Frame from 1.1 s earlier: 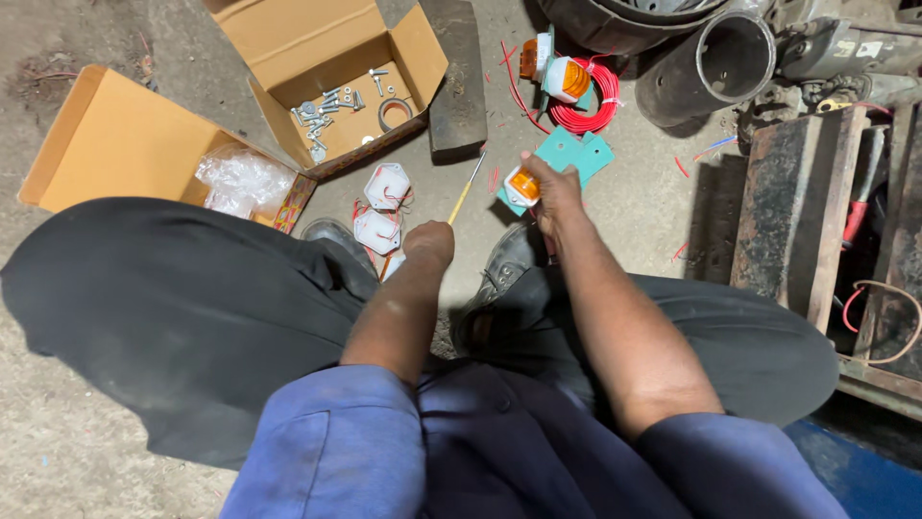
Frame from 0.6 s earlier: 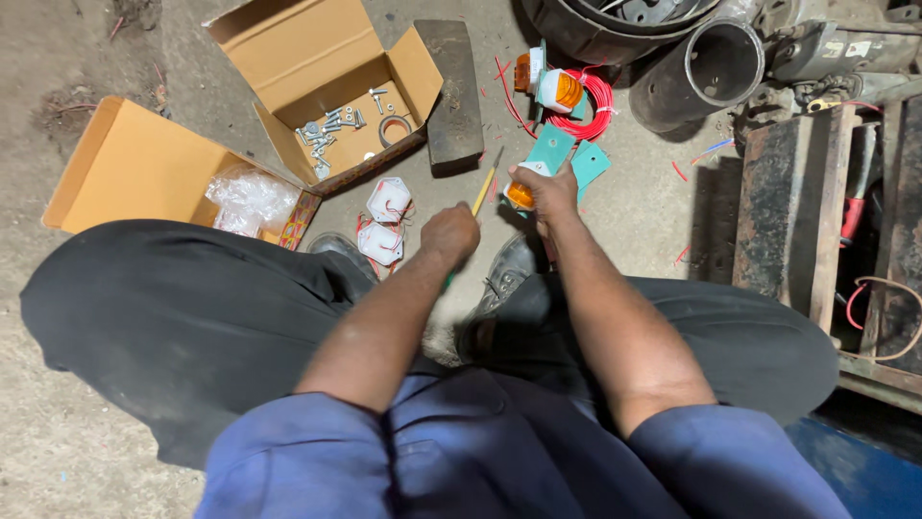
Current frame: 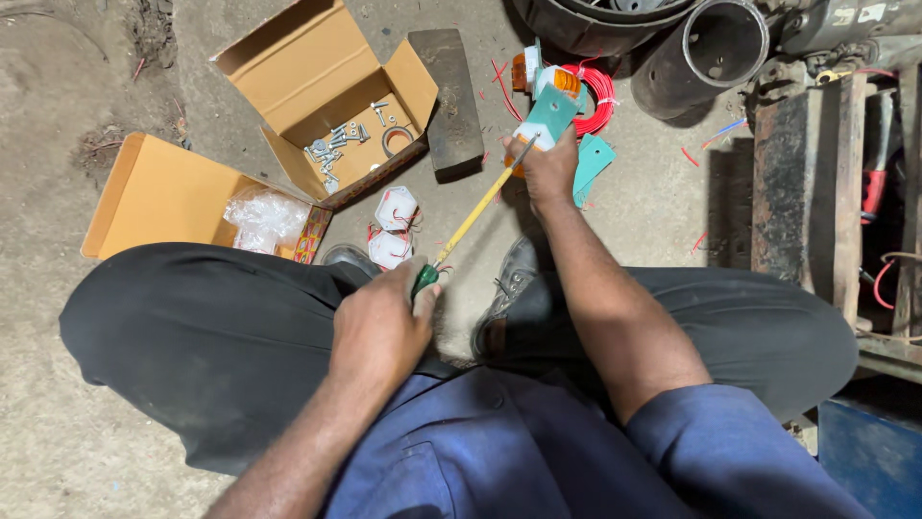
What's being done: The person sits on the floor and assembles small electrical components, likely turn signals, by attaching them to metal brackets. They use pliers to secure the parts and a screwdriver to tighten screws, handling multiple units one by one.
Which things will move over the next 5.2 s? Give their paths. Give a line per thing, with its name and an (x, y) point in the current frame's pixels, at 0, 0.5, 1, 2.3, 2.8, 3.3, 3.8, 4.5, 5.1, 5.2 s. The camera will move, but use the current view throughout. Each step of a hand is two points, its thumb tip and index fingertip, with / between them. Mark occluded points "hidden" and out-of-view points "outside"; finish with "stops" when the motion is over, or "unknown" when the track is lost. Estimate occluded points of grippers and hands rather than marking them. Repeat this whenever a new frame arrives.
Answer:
yellow screwdriver with green handle: (461, 232) (453, 233) (441, 218) (427, 198) (424, 201) (424, 198) (391, 248) (384, 242) (384, 228) (382, 224)
amber turn signal on teal bracket: (543, 127) (540, 115) (539, 119) (523, 99) (520, 102) (524, 98) (445, 184) (441, 193) (443, 176) (443, 175)
left hand: (435, 285)/(418, 262) (416, 274)/(429, 292) (403, 249)/(394, 233) (391, 252)/(376, 226) (391, 254)/(374, 225) (382, 254)/(373, 235) (347, 280)/(359, 283) (359, 277)/(352, 262) (344, 253)/(355, 254) (345, 253)/(356, 252)
right hand: (508, 142)/(543, 118) (502, 131)/(543, 99) (504, 134)/(543, 111) (487, 124)/(532, 54) (488, 123)/(515, 110) (496, 117)/(524, 105) (432, 200)/(470, 143) (427, 209)/(450, 171) (423, 193)/(453, 151) (422, 192)/(451, 151)

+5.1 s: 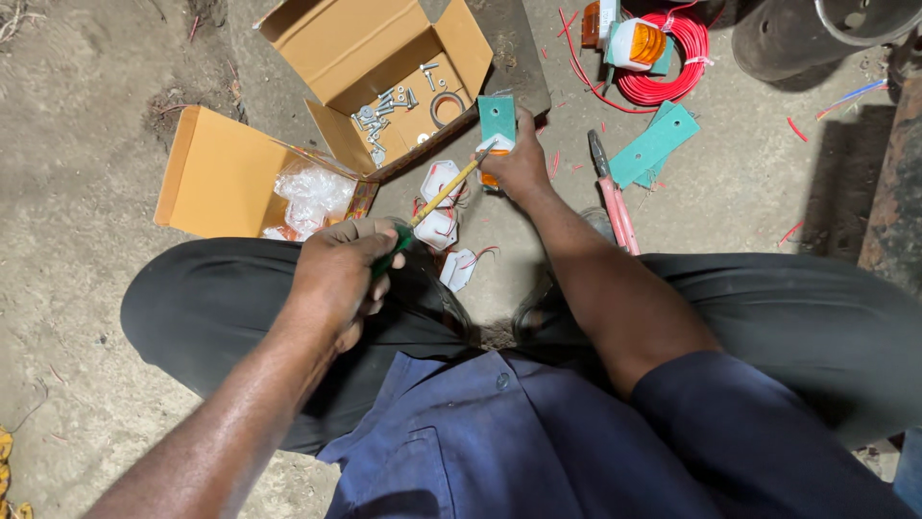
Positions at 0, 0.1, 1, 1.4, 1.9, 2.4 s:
left hand: (387, 235)/(398, 236) (388, 236)/(399, 234) (404, 242)/(401, 234) (380, 241)/(392, 205) (378, 249)/(381, 231) (383, 264)/(395, 238)

